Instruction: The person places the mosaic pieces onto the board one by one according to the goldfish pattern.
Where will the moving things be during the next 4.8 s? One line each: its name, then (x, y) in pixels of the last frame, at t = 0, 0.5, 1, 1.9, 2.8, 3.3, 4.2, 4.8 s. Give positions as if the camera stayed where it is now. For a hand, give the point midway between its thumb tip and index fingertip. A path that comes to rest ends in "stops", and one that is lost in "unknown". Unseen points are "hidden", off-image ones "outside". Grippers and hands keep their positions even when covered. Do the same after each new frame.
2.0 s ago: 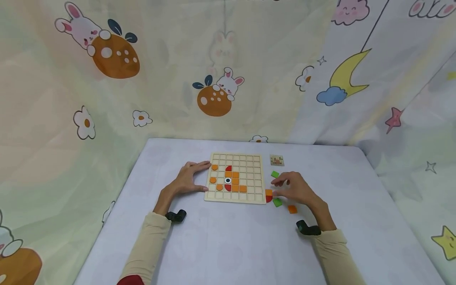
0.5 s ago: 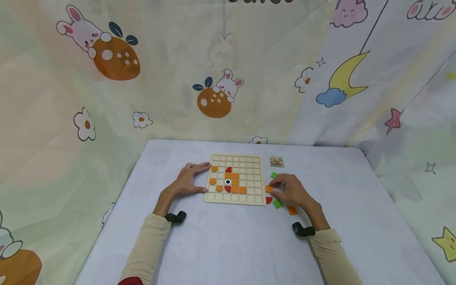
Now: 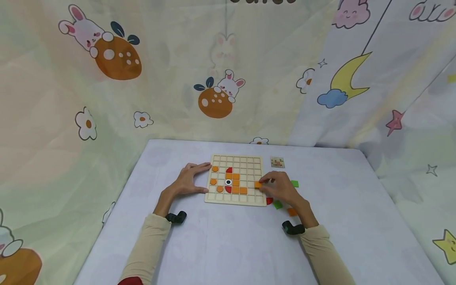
orange square tile: (258, 185) (249, 182) (244, 183) stops
orange square tile: (292, 212) (292, 212) (292, 212) (292, 212) (293, 212) (285, 200) (254, 179) (244, 177)
right hand: (261, 187) (251, 185) (247, 186) (262, 185) (295, 214) (287, 203) (256, 182) (247, 180)

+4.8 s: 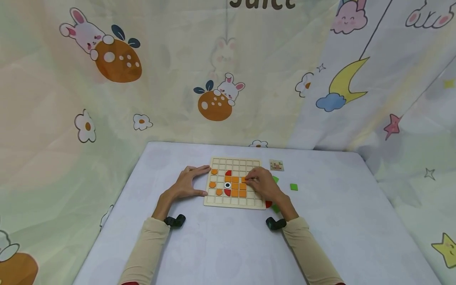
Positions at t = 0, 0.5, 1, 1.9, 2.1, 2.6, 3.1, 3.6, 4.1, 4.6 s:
red quarter-circle tile: (269, 204) (269, 204) (269, 204) (269, 203) (269, 198) (259, 192) (252, 193) stops
right hand: (247, 182) (246, 180) (267, 181) (269, 206) (269, 202) (260, 195) (253, 195) stops

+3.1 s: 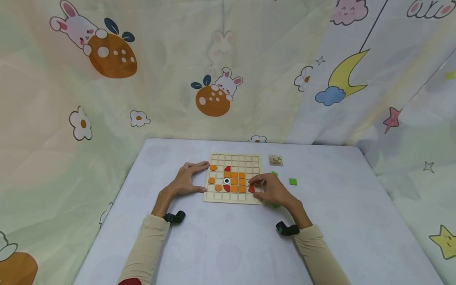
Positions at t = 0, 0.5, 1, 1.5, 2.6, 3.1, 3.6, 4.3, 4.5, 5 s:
green square tile: (274, 173) (274, 173) (274, 173) (274, 173) (274, 173) (274, 173) (274, 173) (271, 173) (268, 172) (258, 170)
right hand: (252, 191) (252, 189) (250, 189) (250, 189) (247, 192) (256, 181) (275, 176) (273, 174) (270, 173) (260, 172)

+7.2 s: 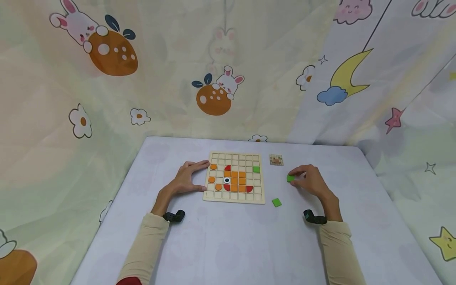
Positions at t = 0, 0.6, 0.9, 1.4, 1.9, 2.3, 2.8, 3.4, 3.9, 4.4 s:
green square tile: (290, 178) (262, 172) (252, 168) stops
green square tile: (276, 203) (276, 203) (276, 203) (276, 203) (276, 203) (276, 203) (273, 200) (260, 172) (250, 164) (249, 164)
right hand: (292, 180) (266, 175) (255, 172) (251, 171) (251, 170) (268, 181) (275, 203) (262, 176) (252, 166) (250, 165)

